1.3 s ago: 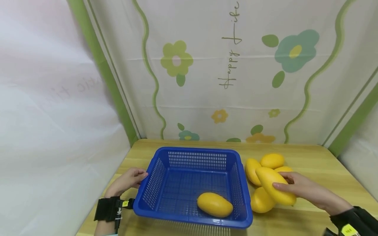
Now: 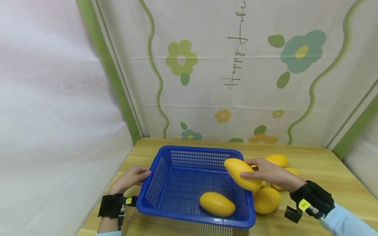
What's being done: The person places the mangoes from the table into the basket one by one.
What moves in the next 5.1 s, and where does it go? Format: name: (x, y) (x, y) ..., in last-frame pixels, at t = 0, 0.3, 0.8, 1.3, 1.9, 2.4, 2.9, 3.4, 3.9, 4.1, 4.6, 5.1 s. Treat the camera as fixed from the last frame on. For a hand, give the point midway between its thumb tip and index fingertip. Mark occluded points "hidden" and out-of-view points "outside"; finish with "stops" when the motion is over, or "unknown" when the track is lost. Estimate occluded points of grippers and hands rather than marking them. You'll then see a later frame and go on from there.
yellow mango: (242, 174) (238, 174) (233, 173) (230, 174) (225, 176) (221, 177) (219, 181) (218, 186) stops
right hand: (243, 171) (237, 171) (231, 173) (227, 174) (222, 172) (218, 174) (215, 178) (214, 184) (213, 186) (214, 186) (216, 184) (223, 173)

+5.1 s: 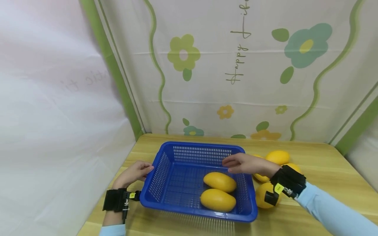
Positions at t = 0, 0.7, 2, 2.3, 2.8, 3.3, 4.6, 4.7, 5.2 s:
yellow mango: (266, 196) (266, 196) (266, 196) (266, 196) (269, 194) (270, 196) (273, 201) (273, 200) (270, 191)
right hand: (225, 169) (238, 169) (266, 182) (268, 185) (269, 190) (270, 194) (270, 200) (270, 200) (268, 188)

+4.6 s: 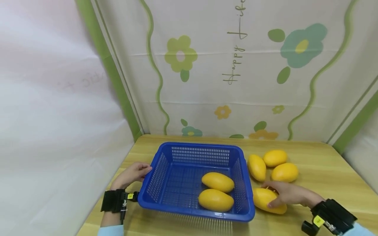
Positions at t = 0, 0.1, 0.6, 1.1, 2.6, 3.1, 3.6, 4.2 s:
yellow mango: (269, 201) (270, 200) (266, 190) (264, 185) (263, 181) (262, 179) (263, 178) (263, 175)
right hand: (267, 200) (267, 200) (265, 188) (265, 181) (264, 177) (263, 176) (265, 174) (266, 172)

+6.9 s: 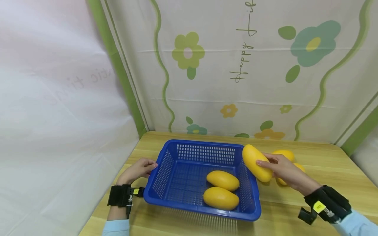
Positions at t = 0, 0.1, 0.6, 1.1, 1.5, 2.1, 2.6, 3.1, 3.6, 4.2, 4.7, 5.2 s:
yellow mango: (258, 163) (257, 163) (253, 160) (249, 158) (246, 157) (243, 154) (239, 154) (236, 153) (233, 153) (230, 154) (229, 156) (228, 156)
right hand: (258, 159) (258, 159) (253, 157) (250, 155) (246, 153) (243, 151) (239, 150) (236, 150) (232, 150) (229, 151) (228, 157) (229, 158)

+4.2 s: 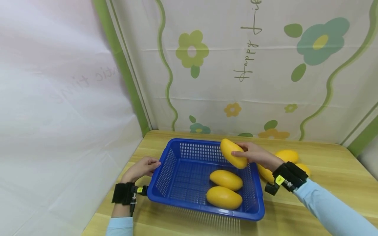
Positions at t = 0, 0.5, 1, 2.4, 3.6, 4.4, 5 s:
yellow mango: (234, 153) (233, 156) (231, 156) (229, 162) (230, 165) stops
right hand: (233, 150) (231, 156) (232, 158) (227, 161) (229, 161) (240, 156) (252, 155)

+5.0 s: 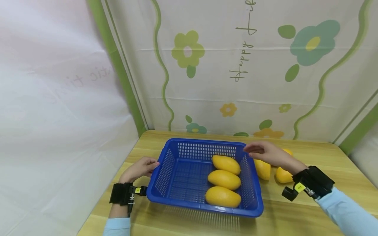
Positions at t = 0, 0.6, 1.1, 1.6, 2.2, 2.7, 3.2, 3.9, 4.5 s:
right hand: (248, 154) (258, 155) (266, 157) (274, 160) (283, 160) (289, 165) (291, 169) (290, 173) (288, 174)

